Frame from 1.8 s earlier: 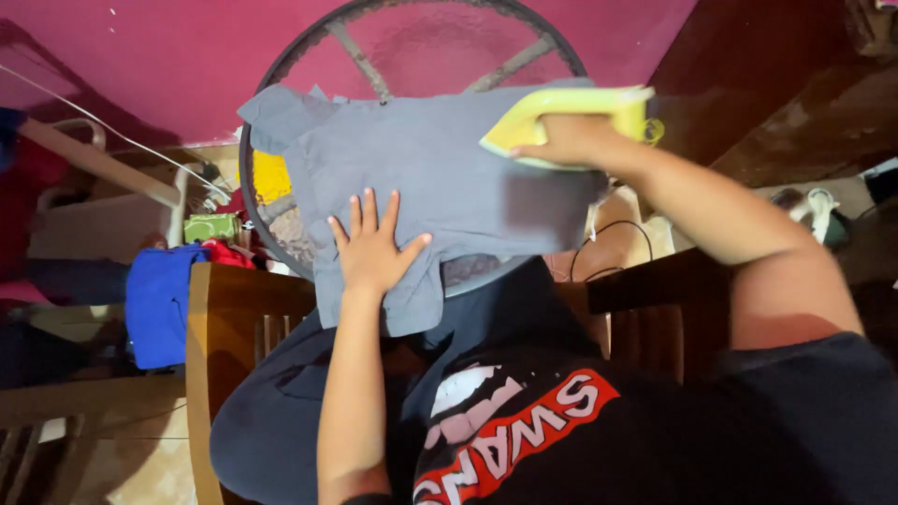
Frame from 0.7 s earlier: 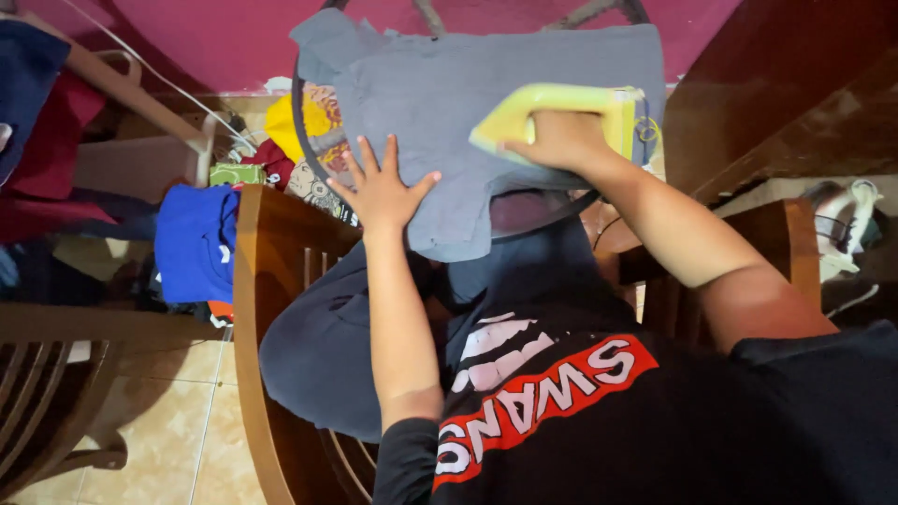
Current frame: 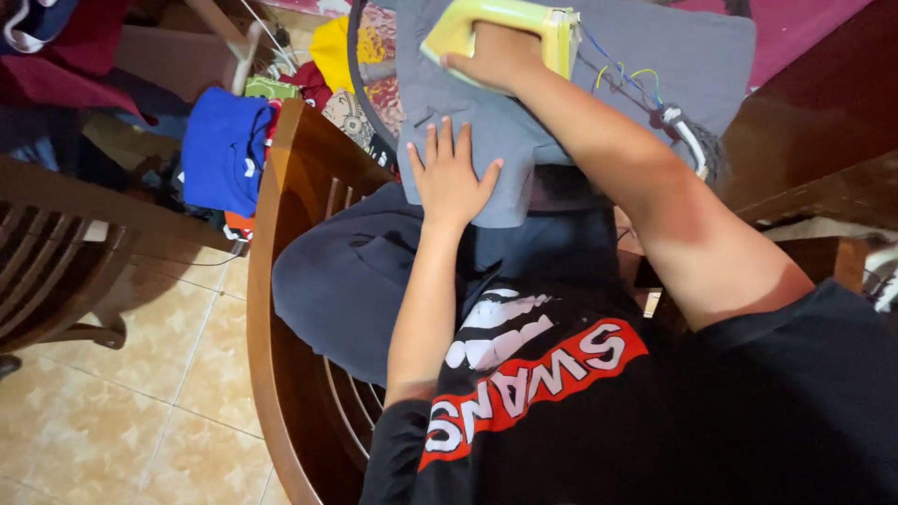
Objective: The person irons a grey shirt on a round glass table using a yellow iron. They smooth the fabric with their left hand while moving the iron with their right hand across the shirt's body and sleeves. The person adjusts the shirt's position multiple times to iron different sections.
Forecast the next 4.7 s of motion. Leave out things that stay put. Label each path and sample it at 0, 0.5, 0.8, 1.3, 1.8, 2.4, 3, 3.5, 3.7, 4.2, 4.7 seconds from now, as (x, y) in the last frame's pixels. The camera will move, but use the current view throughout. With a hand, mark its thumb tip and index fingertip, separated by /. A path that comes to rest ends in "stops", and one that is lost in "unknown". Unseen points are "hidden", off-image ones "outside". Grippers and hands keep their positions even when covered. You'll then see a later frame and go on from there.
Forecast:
yellow iron: (502, 42) (510, 45) (638, 79) (528, 68) (444, 28) (430, 23) (650, 21) outside (538, 3) (668, 30) outside
grey shirt: (540, 101) (540, 101) (540, 101) (540, 101) (540, 101) (540, 101) (540, 101) (540, 101) (540, 101) (516, 97) (492, 75)
left hand: (500, 158)/(465, 123) (477, 132)/(455, 123) (473, 133)/(459, 128) (527, 156)/(505, 124) (521, 159)/(497, 130) (527, 154)/(509, 115) (529, 151)/(514, 112) (528, 152)/(512, 114) (525, 161)/(510, 122) (436, 113)/(434, 73) (425, 116)/(422, 74)
right hand: (442, 57)/(472, 35) (451, 68)/(481, 38) (559, 88)/(605, 82) (471, 91)/(497, 66) (390, 58)/(413, 32) (380, 56)/(409, 35) (571, 36)/(617, 24) (460, 10)/outside (476, 26)/(509, 0) (602, 50)/(637, 29) (440, 27)/(473, 1)

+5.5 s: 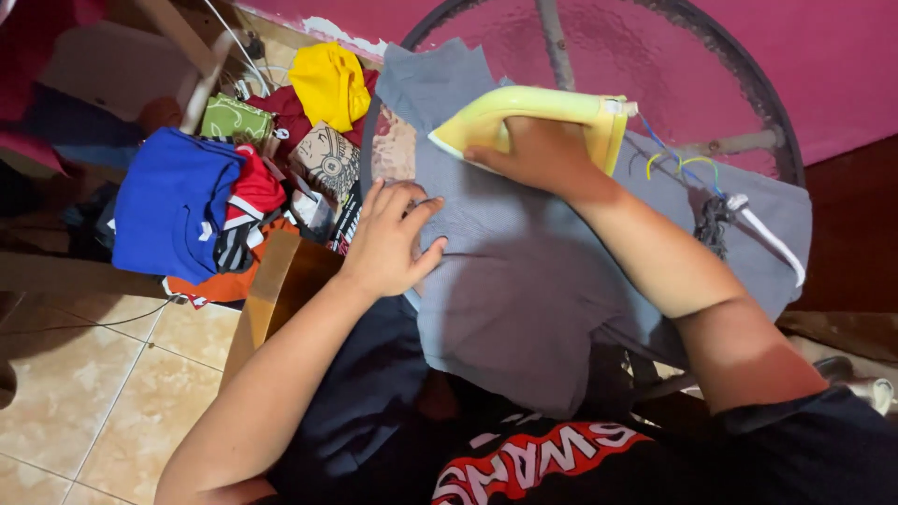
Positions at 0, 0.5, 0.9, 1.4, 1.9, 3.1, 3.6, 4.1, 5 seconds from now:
yellow iron: (533, 130) (491, 79) (473, 75) (461, 57) (474, 26) (532, 110) (545, 104) (544, 124) (533, 132)
grey shirt: (561, 245) (561, 245) (561, 245) (561, 245) (561, 245) (561, 245) (583, 218) (566, 225) (569, 215)
left hand: (446, 246)/(441, 206) (445, 242)/(438, 209) (445, 244)/(440, 207) (446, 244)/(441, 206) (444, 240)/(437, 205) (454, 237)/(446, 211) (470, 198)/(452, 131) (465, 205)/(444, 117) (463, 214)/(438, 115)
right hand: (478, 174)/(499, 130) (422, 83)/(465, 76) (401, 93)/(443, 80) (391, 81)/(435, 63) (403, 28)/(446, 18) (469, 141)/(505, 102) (476, 132)/(511, 112) (476, 160)/(497, 102) (489, 184)/(491, 137)

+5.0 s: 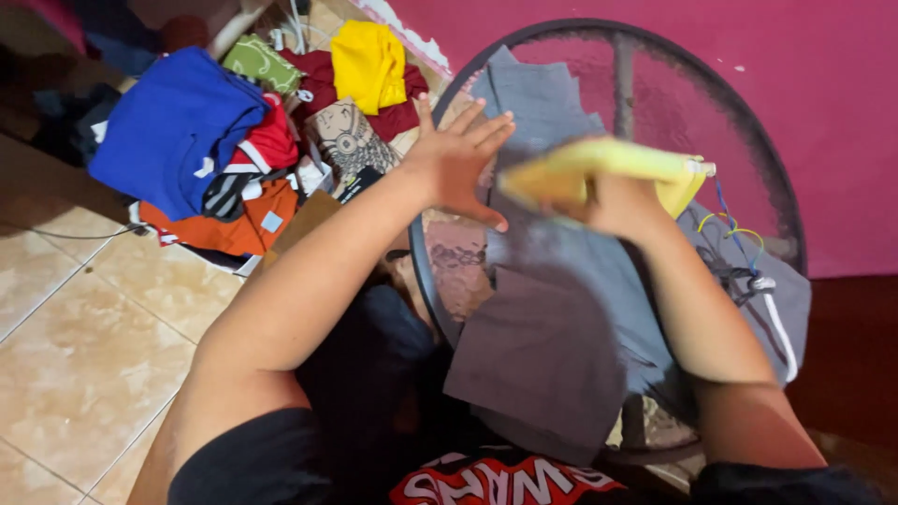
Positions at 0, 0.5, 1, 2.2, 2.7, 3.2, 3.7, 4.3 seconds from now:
yellow iron: (603, 178) (608, 191) (602, 201) (575, 70) (583, 83) (575, 92) (565, 91) (565, 93)
left hand: (507, 234)/(509, 131) (500, 253)/(527, 145) (517, 209)/(524, 142) (514, 209)/(504, 160) (516, 208)/(515, 146) (514, 210)/(531, 151) stops
right hand: (545, 214)/(557, 170) (536, 203)/(579, 202) (536, 234)/(545, 188) (512, 45)/(550, 50) (515, 82)/(556, 79) (510, 79)/(543, 64) (507, 75)/(533, 57) (506, 77)/(533, 60)

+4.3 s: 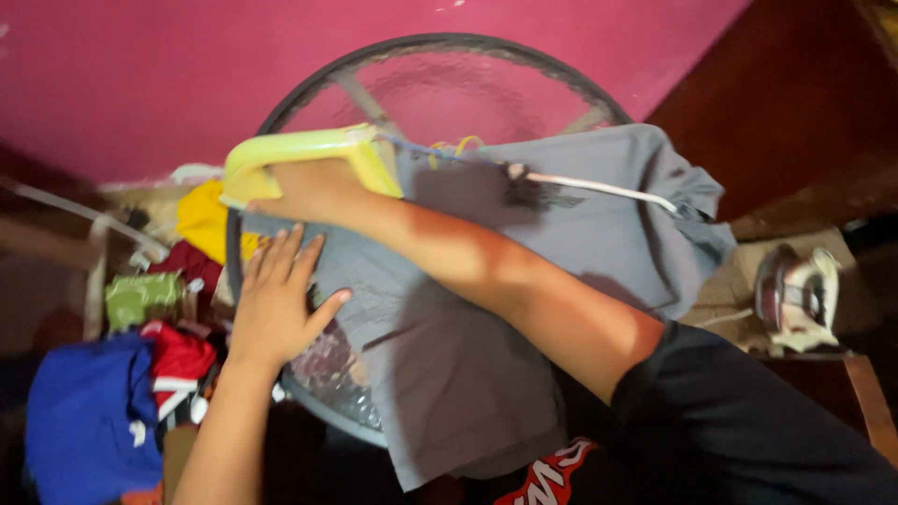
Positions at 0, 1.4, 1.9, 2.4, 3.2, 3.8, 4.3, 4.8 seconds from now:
yellow iron: (314, 168) (559, 194) (468, 169) (445, 171) (462, 162) (568, 149) (513, 233) (390, 238)
left hand: (350, 295)/(319, 237) (345, 301)/(311, 252) (385, 315)/(361, 260) (377, 311)/(352, 249) (367, 308)/(346, 254) (372, 308)/(348, 250) (329, 337)/(279, 257) (310, 361)/(252, 253)
right hand: (250, 208)/(268, 168) (503, 231)/(518, 195) (415, 209)/(434, 167) (390, 214)/(426, 179) (397, 202)/(439, 168) (493, 161)/(537, 142) (450, 281)/(476, 240) (345, 294)/(355, 246)

